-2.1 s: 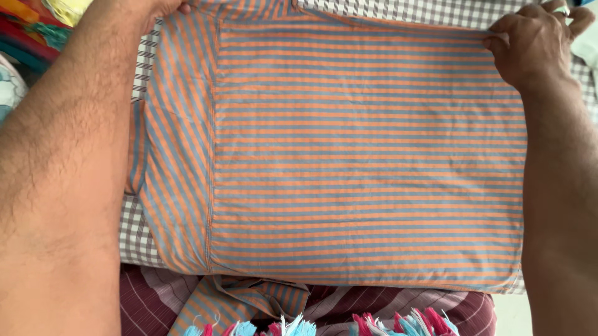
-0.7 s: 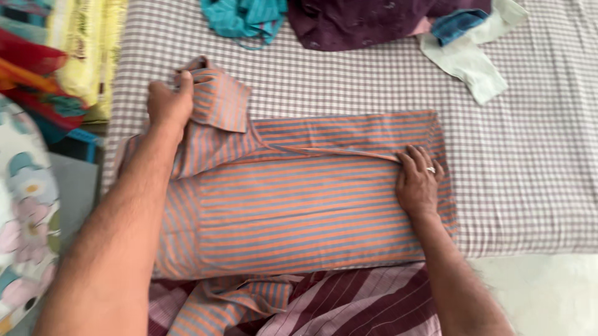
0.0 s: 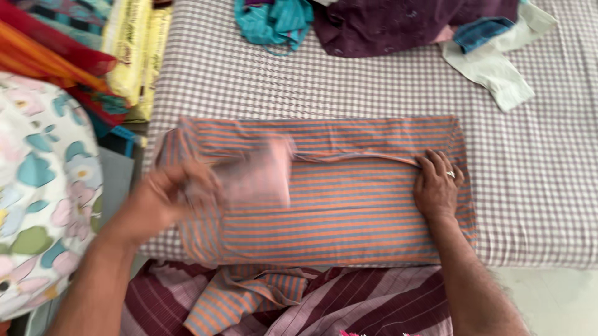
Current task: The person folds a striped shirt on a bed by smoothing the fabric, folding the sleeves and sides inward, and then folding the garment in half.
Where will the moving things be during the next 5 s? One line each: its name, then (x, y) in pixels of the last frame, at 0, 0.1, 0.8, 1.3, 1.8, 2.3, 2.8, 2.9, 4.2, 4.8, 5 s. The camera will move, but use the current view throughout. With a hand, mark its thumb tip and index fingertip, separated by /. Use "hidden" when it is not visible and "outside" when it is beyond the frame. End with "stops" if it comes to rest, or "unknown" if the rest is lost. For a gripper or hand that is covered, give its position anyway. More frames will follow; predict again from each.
orange and blue striped shirt: (316, 193) (314, 199) (311, 193) (302, 196) (292, 194) (291, 185) stops
left hand: (211, 203)/(209, 190) (211, 257)/(220, 239) (241, 150)/(222, 126) (289, 202)/(275, 187) (287, 155)/(283, 149) (297, 149)/(283, 123) (296, 150)/(281, 122) (295, 151)/(280, 123) (281, 153)/(274, 129) (225, 142)/(206, 116) (221, 143)/(204, 116)
right hand: (422, 172)/(420, 158) (422, 172)/(419, 159) (432, 173)/(431, 168) (439, 173)/(437, 167) (386, 148)/(381, 139) (313, 148)/(317, 122) (400, 134)/(412, 114) (381, 141)/(389, 121) (300, 151)/(310, 124) stops

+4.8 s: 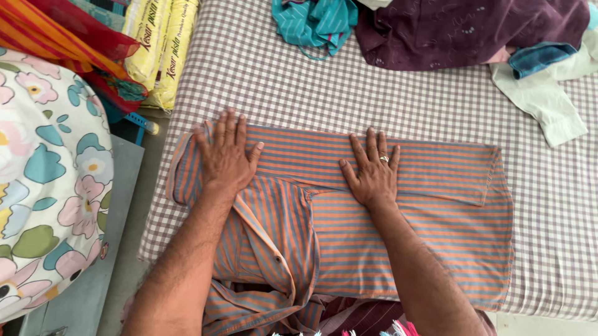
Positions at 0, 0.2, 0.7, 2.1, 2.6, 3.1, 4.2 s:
left hand: (261, 145)/(242, 116) (257, 146)/(241, 116) (296, 148)/(278, 126) (325, 188)/(295, 131) (323, 190)/(293, 130) (322, 190)/(292, 131) (320, 172)/(294, 131)
right hand: (342, 161)/(354, 134) (342, 162)/(354, 135) (340, 161)/(352, 133) (338, 160)/(352, 131) (447, 152)/(463, 132) (423, 163)/(438, 137) (321, 171)/(339, 135)

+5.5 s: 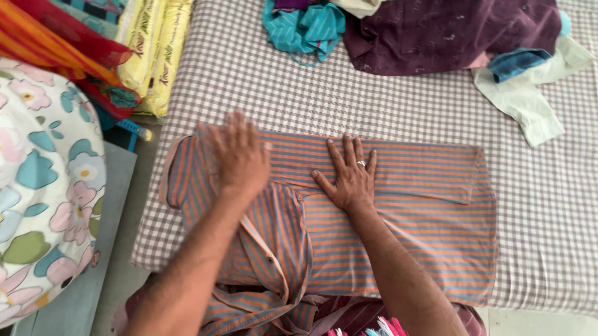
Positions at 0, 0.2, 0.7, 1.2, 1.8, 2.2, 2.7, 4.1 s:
left hand: (271, 148)/(252, 123) (304, 164)/(282, 135) (309, 170)/(281, 136) (308, 170)/(282, 136) (269, 153)/(250, 126) (245, 146)/(223, 120) (307, 161)/(297, 136) (308, 165)/(299, 135)
right hand: (312, 173)/(329, 140) (312, 173)/(329, 137) (323, 171)/(335, 140) (434, 155)/(459, 137) (438, 160)/(462, 144) (437, 159)/(462, 143) (437, 160)/(463, 142) (418, 161)/(439, 140)

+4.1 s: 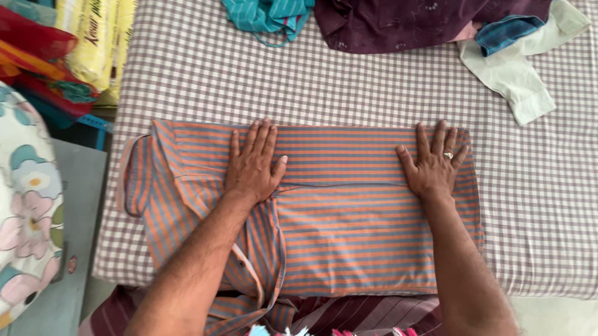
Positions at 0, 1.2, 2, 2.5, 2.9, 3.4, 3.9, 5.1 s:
orange and blue striped shirt: (306, 211) (316, 291) (313, 335) (317, 317) (315, 321) (311, 332) (304, 315) (316, 212)
left hand: (284, 159)/(272, 127) outside/(236, 329) (255, 299)/(289, 280) (271, 310)/(269, 305) (272, 295)/(264, 293) (275, 263)/(267, 259) (278, 264)/(272, 254) (216, 189)/(219, 168)
right hand: (399, 149)/(421, 125) (269, 326)/(272, 331) outside/(283, 335) outside/(323, 306) outside/(317, 326) outside outside/(407, 325) (429, 241)/(442, 217)

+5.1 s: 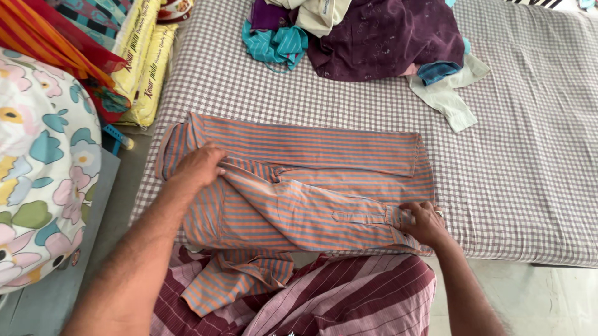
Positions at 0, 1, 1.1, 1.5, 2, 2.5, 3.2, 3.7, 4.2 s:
orange and blue striped shirt: (299, 189) (288, 173) (288, 173) (282, 174) (283, 175) (288, 171) (285, 174) (287, 179) (287, 179)
left hand: (222, 169)/(226, 154) (236, 121)/(233, 120) (235, 119)/(232, 118) (230, 121)/(227, 116) (214, 128)/(209, 124) (218, 127)/(208, 130) (201, 127)/(198, 123) (272, 169)/(243, 139) (236, 163)/(213, 139)
right hand: (394, 226)/(403, 207) (434, 131)/(442, 124) (432, 128)/(441, 121) (422, 144)/(429, 142) (418, 150)/(423, 148) (298, 174)/(306, 161) (260, 179)/(257, 175) (269, 172)/(274, 139) (266, 177)/(273, 143)

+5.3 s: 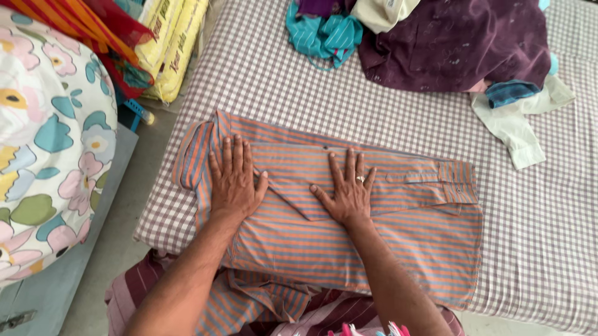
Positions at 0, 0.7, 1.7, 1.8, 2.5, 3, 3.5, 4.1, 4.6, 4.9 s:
left hand: (264, 173)/(244, 141) (331, 186)/(312, 158) (265, 142)/(240, 118) (294, 150)/(274, 124) (341, 183)/(326, 148) unknown
right hand: (311, 187)/(334, 152) (321, 186)/(332, 152) (309, 186)/(330, 152) (309, 185)/(331, 150) (341, 180)/(348, 153) (418, 168)/(445, 156) (417, 169)/(452, 162) (463, 194)/(474, 197) (467, 194)/(474, 200) (468, 194)/(480, 195)

